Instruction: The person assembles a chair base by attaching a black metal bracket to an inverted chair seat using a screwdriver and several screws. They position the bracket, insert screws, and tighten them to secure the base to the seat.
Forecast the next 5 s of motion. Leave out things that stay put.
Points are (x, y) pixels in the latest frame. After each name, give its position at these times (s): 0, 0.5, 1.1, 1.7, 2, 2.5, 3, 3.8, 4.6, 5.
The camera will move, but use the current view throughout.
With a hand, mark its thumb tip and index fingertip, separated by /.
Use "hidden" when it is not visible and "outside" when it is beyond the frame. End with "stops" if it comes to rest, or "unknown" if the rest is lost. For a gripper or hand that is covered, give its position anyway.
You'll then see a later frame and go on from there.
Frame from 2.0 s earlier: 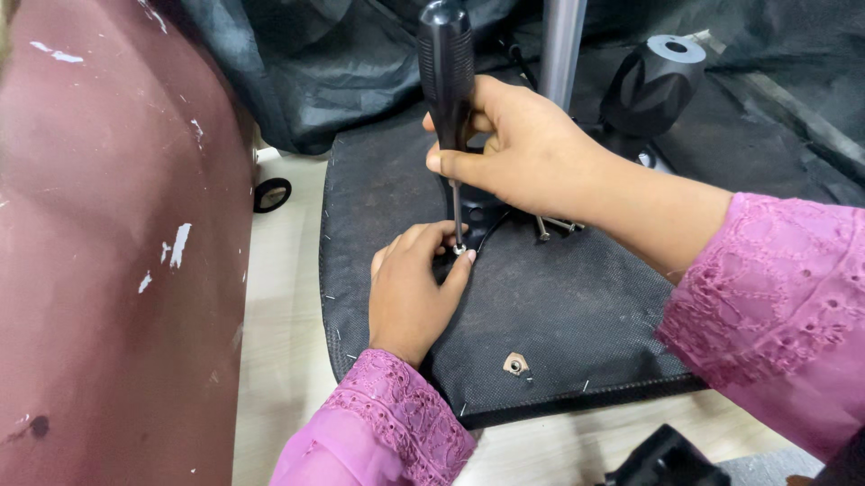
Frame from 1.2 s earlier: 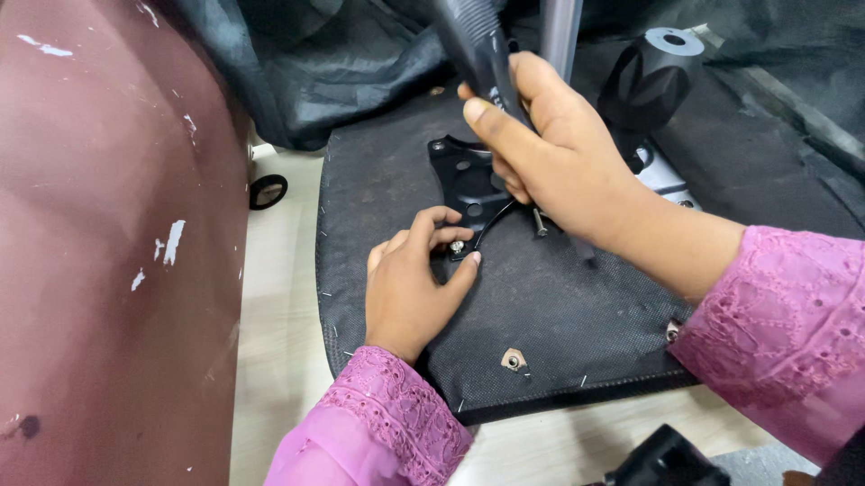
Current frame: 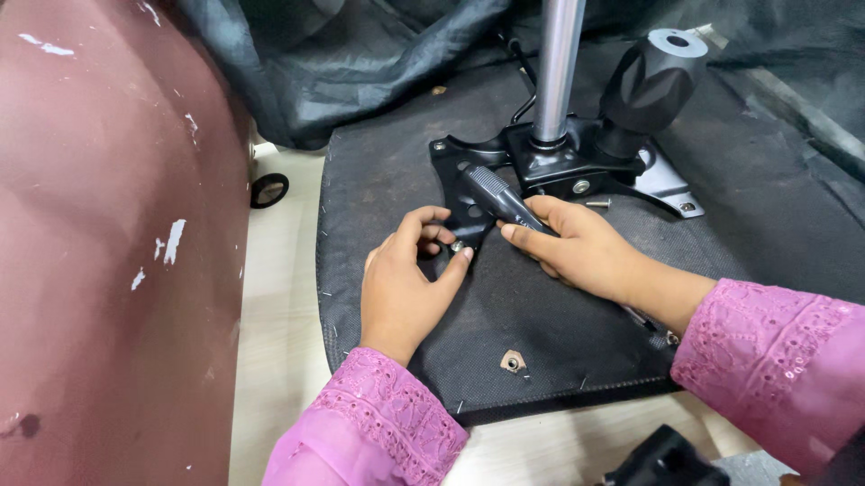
black-handled screwdriver: (524, 221) (526, 220) (526, 218) (526, 218) (525, 217) (526, 216) (526, 215) (486, 140) (459, 131) (448, 133)
left hand: (467, 255)/(446, 218) (484, 265)/(468, 223) (478, 260)/(459, 218) (486, 260)/(463, 218) (490, 264)/(469, 221) (470, 249)/(450, 223) (474, 253)/(451, 219) (443, 254)/(449, 226) (450, 258)/(442, 233) (451, 257)/(441, 230)
right hand: (504, 234)/(506, 237) (507, 232)/(509, 237) (507, 230)/(512, 236) (507, 229)/(512, 236) (508, 229)/(509, 233) (507, 230)/(513, 237) (507, 228)/(514, 236) (477, 137)/(472, 134) (442, 160)/(453, 120) (432, 165)/(449, 124)

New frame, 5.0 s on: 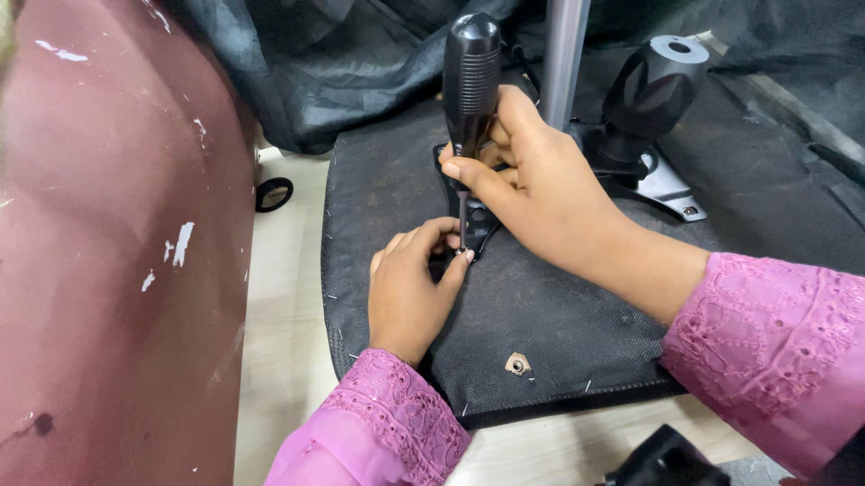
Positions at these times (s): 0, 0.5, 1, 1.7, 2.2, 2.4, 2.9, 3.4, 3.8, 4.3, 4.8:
black-handled screwdriver: (466, 135) (471, 132) (454, 136) (460, 133) (468, 131) (469, 125) (458, 129) (461, 133) (440, 137) (447, 132) (462, 129)
right hand: (450, 167)/(467, 127) (451, 168)/(461, 107) (436, 183)/(448, 82) (453, 179)/(444, 144) (437, 162)/(454, 138) (440, 159)/(459, 132) (436, 157)/(452, 138) (436, 164)/(454, 144) (449, 178)/(454, 147) (434, 172)/(434, 137) (449, 173)/(451, 131)

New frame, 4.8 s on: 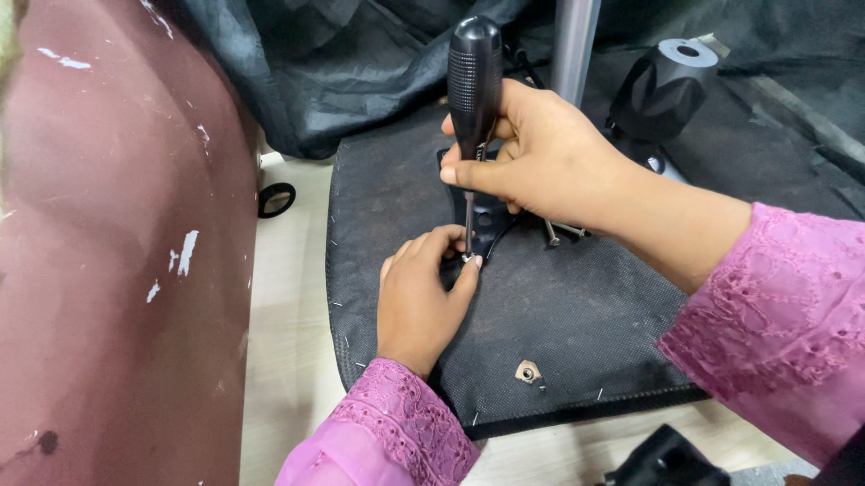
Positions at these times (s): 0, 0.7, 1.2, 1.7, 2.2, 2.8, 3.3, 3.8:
black-handled screwdriver: (472, 135) (485, 153) (464, 139) (472, 131) (464, 132) (463, 140) (476, 133) (468, 136)
right hand: (457, 178)/(460, 137) (447, 196)/(440, 135) (452, 177)/(460, 133) (463, 187)/(469, 133) (458, 180)/(445, 131) (451, 171)/(436, 135) (460, 170)/(450, 120) (454, 177)/(440, 136)

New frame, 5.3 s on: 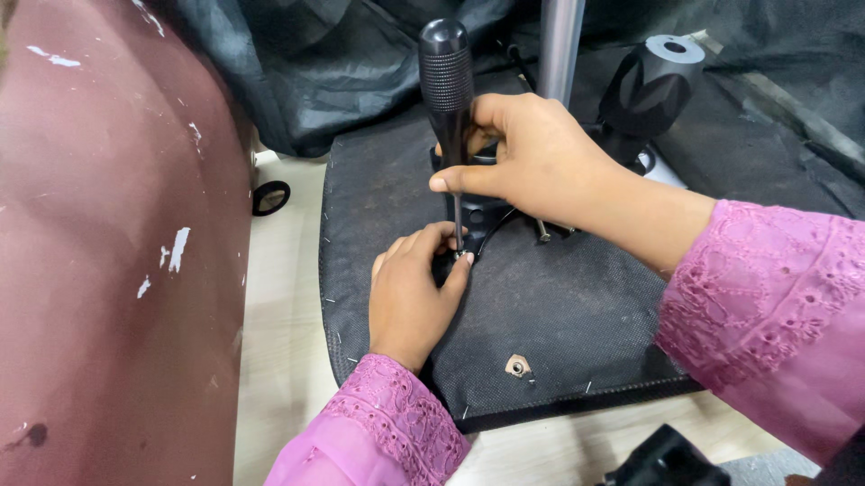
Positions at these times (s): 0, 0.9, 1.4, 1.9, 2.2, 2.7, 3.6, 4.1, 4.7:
black-handled screwdriver: (451, 135) (461, 130) (446, 148) (450, 146) (454, 147) (554, 139) (809, 73) (770, 105) (731, 192)
left hand: (467, 259)/(456, 234) (467, 261)/(462, 240) (475, 250)/(460, 254) (469, 252)/(466, 247) (468, 256)/(470, 244) (460, 256)/(463, 233) (691, 282)/(697, 234) (630, 228)/(633, 206) (637, 233)/(642, 219)
right hand: (445, 190)/(457, 157) (449, 184)/(464, 132) (437, 188)/(435, 166) (435, 191)/(465, 163) (431, 188)/(470, 155) (517, 146)/(531, 151) (776, 75)/(821, 29) (738, 106)/(765, 100) (707, 156)/(702, 160)

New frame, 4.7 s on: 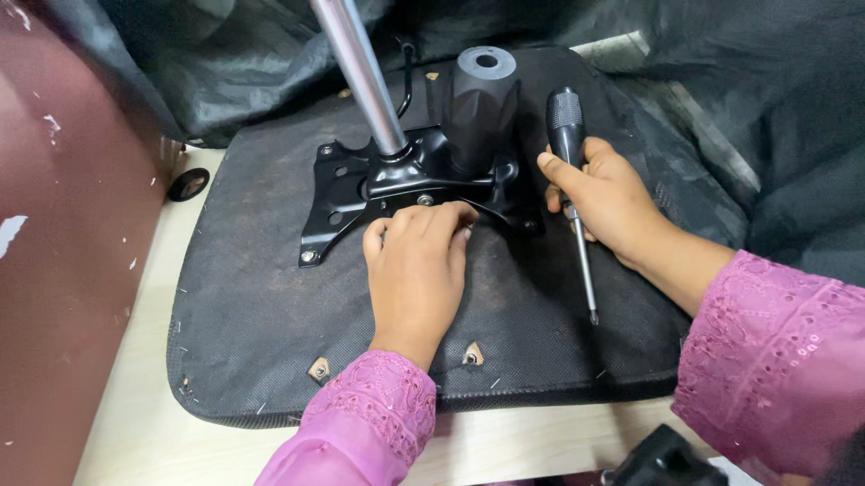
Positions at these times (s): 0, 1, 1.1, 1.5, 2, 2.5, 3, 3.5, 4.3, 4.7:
black-handled screwdriver: (572, 192) (575, 185) (574, 185) (575, 188) (575, 189) (575, 188) (621, 72) (608, 58) (589, 38) (580, 45)
left hand: (465, 233)/(468, 219) (529, 220)/(533, 208) (527, 220)/(531, 204) (525, 222)/(531, 204) (532, 222)/(533, 204) (536, 223)/(528, 212) (532, 235)/(534, 218) (532, 225)/(533, 207) (536, 218)/(531, 203) (540, 220)/(539, 210)
right hand: (544, 157)/(550, 160) (552, 151)/(552, 158) (551, 151)/(551, 158) (549, 153)/(551, 160) (551, 155)/(552, 159) (575, 142)/(570, 155) (625, 54)/(625, 56) (618, 25)/(626, 8) (578, 48)/outside (567, 61)/(583, 0)

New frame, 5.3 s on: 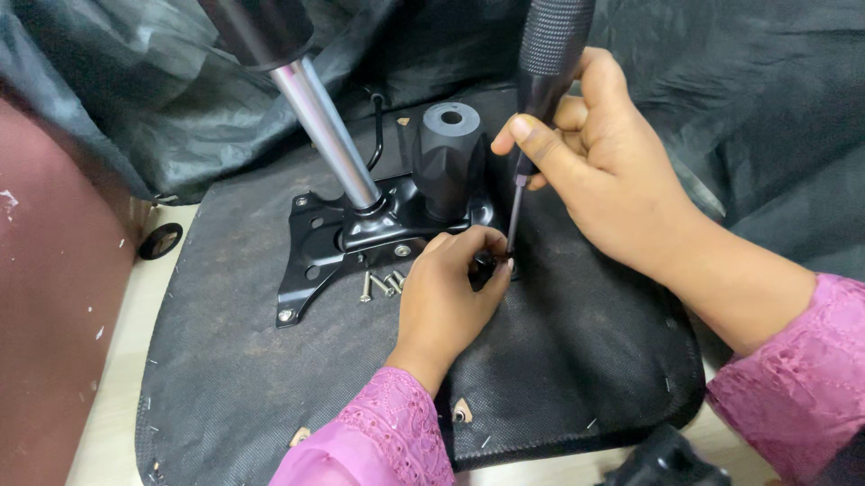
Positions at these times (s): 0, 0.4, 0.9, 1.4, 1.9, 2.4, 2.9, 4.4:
black-handled screwdriver: (534, 115) (536, 108) (527, 120) (509, 122) (515, 119) (537, 105) (550, 147) (555, 233)
left hand: (508, 268)/(498, 248) (517, 264)/(512, 249) (524, 272)/(507, 255) (513, 269)/(511, 252) (518, 270)/(515, 251) (510, 269)/(520, 257) (516, 267)/(514, 252) (511, 269)/(497, 261)
right hand: (524, 128)/(535, 73) (524, 120)/(535, 64) (518, 141)/(528, 84) (498, 154)/(517, 90) (499, 142)/(525, 101) (513, 133)/(538, 59) (539, 169)/(549, 113) (528, 245)/(533, 224)

